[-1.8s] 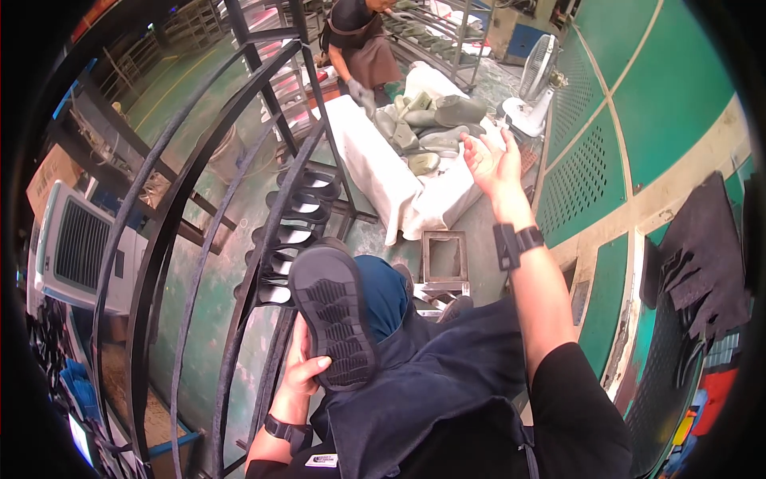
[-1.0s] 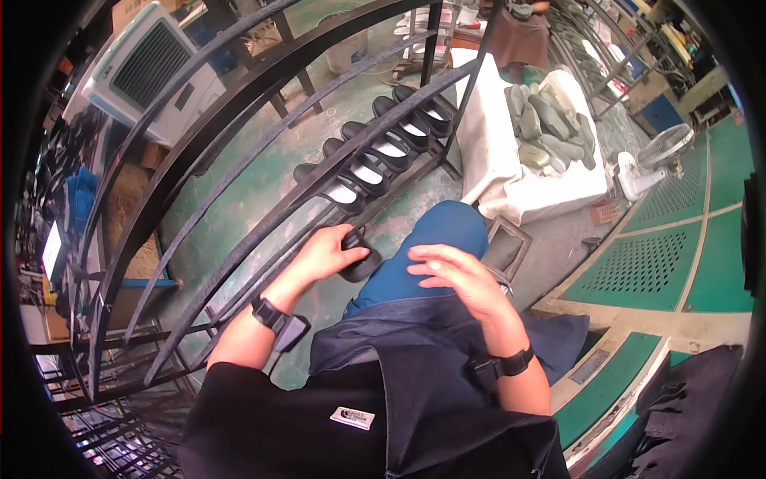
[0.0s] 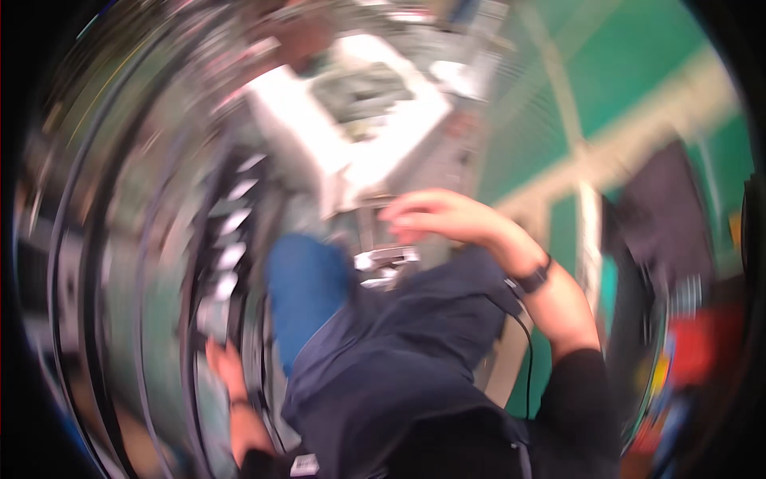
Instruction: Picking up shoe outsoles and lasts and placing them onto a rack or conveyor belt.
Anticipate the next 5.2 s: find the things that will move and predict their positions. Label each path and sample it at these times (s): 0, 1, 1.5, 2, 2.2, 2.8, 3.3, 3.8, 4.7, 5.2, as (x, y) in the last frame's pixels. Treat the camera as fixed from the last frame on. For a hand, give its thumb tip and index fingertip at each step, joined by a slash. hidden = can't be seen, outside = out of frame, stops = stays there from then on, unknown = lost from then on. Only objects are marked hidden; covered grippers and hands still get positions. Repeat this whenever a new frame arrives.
black slip-on shoe: (215, 321) (212, 332) (208, 345) hidden hidden hidden hidden hidden hidden hidden
black slip-on shoe: hidden hidden hidden (535, 306) (417, 295) (372, 279) (366, 275) stops
left hand: (229, 344)/(213, 338) (267, 233)/(270, 232) (422, 258)/(426, 254) (507, 307)/(522, 265) (402, 271)/(429, 282) unknown
right hand: (401, 224)/(386, 220) (644, 311)/(657, 318) (636, 336)/(638, 339) (626, 318)/(603, 269) (466, 241)/(458, 235) (401, 228)/(394, 232) (378, 229)/(374, 226) (382, 225)/(377, 224) (385, 224)/(381, 223) (434, 208)/(452, 186)

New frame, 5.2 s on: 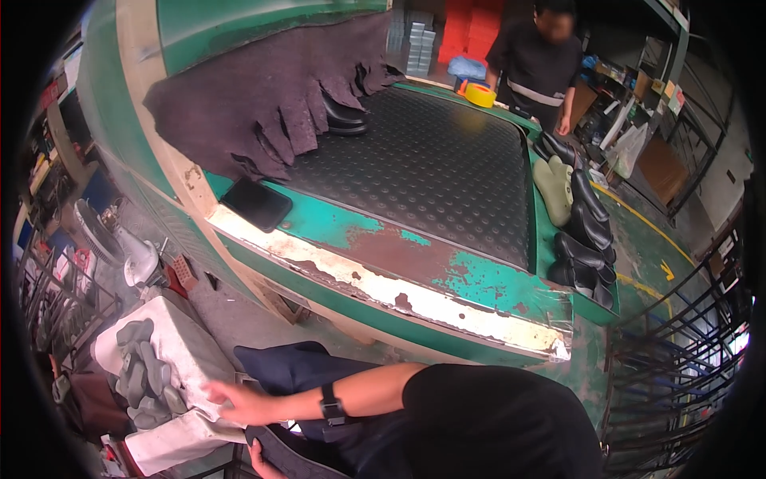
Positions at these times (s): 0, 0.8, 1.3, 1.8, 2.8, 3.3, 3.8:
black slip-on shoe: (291, 455) (292, 455) (277, 442) (284, 446) (298, 456) (302, 464) (309, 471)
right hand: (220, 412)/(201, 386) (464, 396)/(423, 140) (446, 474)/(323, 86) unknown

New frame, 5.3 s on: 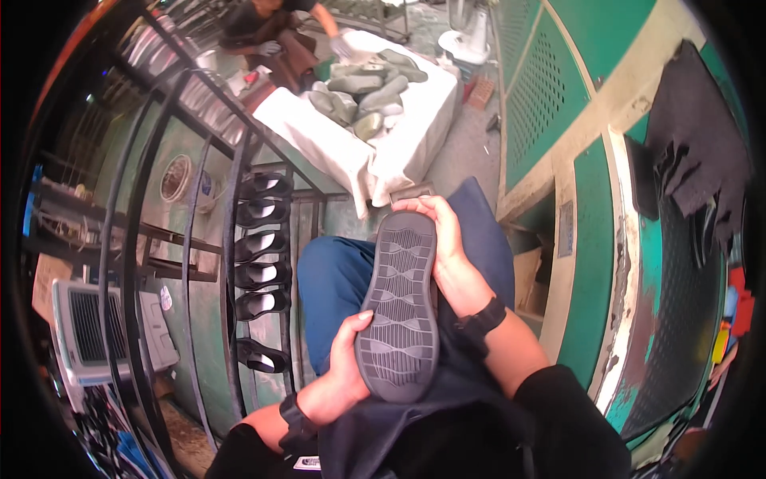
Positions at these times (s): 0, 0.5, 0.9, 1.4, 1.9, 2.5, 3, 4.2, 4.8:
black slip-on shoe: (401, 305) (309, 235) (295, 302) (294, 315) (254, 325) (264, 334) hidden hidden hidden
olive green shoe last: hidden (415, 216) (359, 61) hidden hidden hidden hidden hidden hidden
left hand: (364, 317)/(404, 316) (275, 302)/(322, 250) (269, 364)/(263, 301) (285, 320)/(281, 315) (271, 339)/(267, 345) (291, 340)/(285, 340) (269, 288)/(267, 284) (333, 221)/(328, 215) (324, 216)/(322, 212)
right hand: (422, 204)/(399, 214) (461, 244)/(424, 253) (393, 94)/(385, 101) (294, 309)/(288, 300) (331, 284)/(327, 284) (341, 288)/(334, 288) (423, 170)/(416, 170) (695, 414)/(690, 411) (698, 409)/(692, 406)

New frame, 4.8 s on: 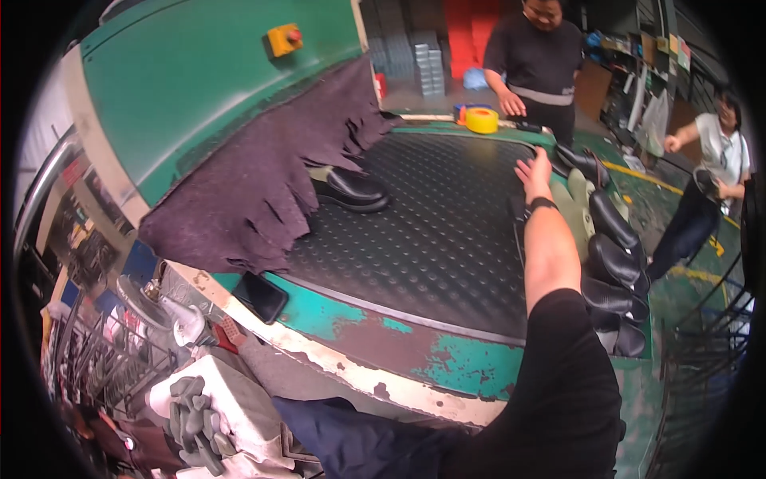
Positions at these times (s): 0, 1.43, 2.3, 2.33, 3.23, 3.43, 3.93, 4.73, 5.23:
olive green shoe last: (320, 174) (320, 174) (320, 174) (320, 174) (320, 174) (320, 174) (320, 174) (337, 170) (345, 169)
black plastic device case: (530, 127) (568, 165) outside outside (109, 22) outside hidden hidden hidden
left hand: outside outside outside/(205, 455) outside/(208, 459) outside outside outside outside outside
right hand: (537, 146)/(537, 152) (578, 157)/(565, 156) (232, 457)/outside (235, 463)/outside unknown

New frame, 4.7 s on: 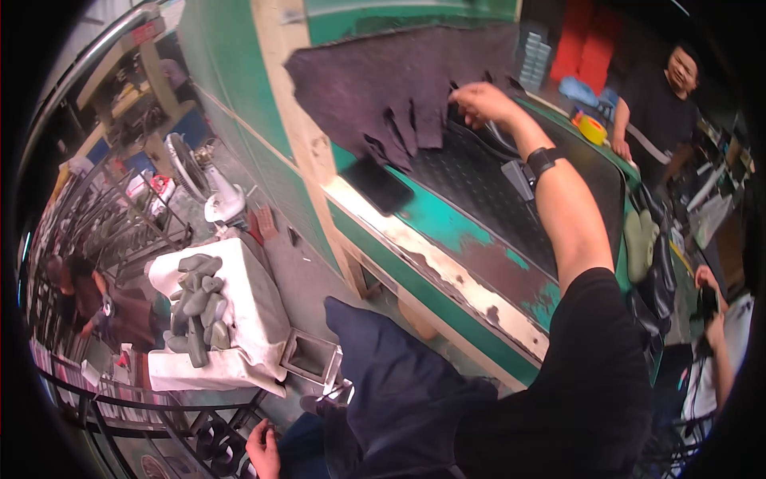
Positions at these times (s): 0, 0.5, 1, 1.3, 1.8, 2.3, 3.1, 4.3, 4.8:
black slip-on shoe: (491, 135) (475, 124) (502, 160) (519, 186) (356, 408) (340, 432) (333, 442) (340, 439) (332, 430)
olive green shoe last: (471, 108) (473, 110) (495, 133) hidden hidden hidden hidden hidden hidden
left hand: (269, 431)/(264, 422) (274, 458)/(269, 449) (340, 397)/(340, 384) (371, 381)/(350, 323) (323, 421)/(334, 402) (278, 393)/(288, 383) (277, 409)/(291, 400) (328, 458)/(356, 431) (317, 469)/(328, 438)
right hand: (455, 97)/(452, 104) (482, 140)/(500, 122) (502, 171)/(523, 160) (556, 174)/(493, 177) (332, 339)/(327, 353) (300, 385)/(299, 395) (288, 407)/(292, 415) (280, 385)/(283, 399) (308, 367)/(306, 376)

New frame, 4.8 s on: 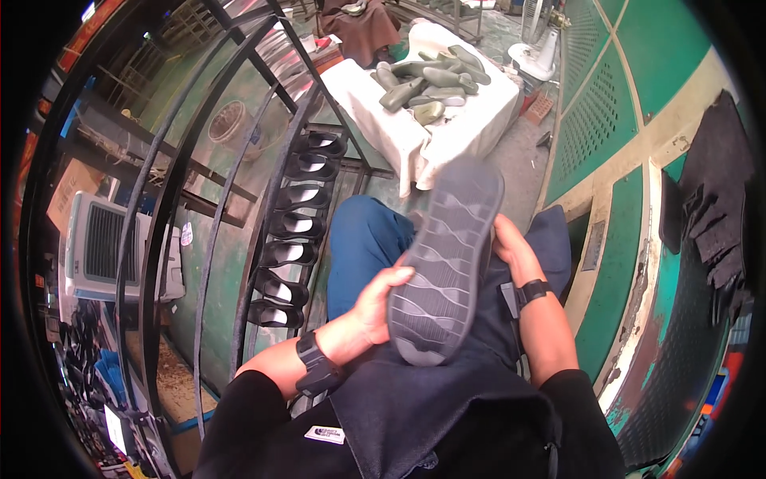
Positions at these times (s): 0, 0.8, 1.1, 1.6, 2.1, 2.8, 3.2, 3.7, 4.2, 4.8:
black slip-on shoe: (443, 263) (320, 250) (309, 225) (290, 316) (256, 337) (240, 319) (240, 319) (240, 319) (240, 319) hidden
olive green shoe last: hidden (416, 57) (374, 69) hidden hidden hidden hidden hidden hidden hidden
left hand: (403, 268)/(435, 263) (309, 308)/(308, 258) (329, 301)/(277, 230) (312, 299)/(309, 301) (296, 349)/(275, 342) (278, 234)/(269, 216) (272, 224)/(257, 230) (273, 199)/(258, 208) (275, 197)/(263, 202) (271, 199)/(254, 193)
right hand: (480, 210)/(466, 212) (460, 89)/(438, 88) (398, 181)/(369, 206) (348, 262)/(339, 265) (413, 229)/(406, 234) (475, 208)/(463, 210) (469, 218)/(458, 221) (452, 196)/(443, 200) (445, 192)/(437, 198) (617, 162)/(601, 154)

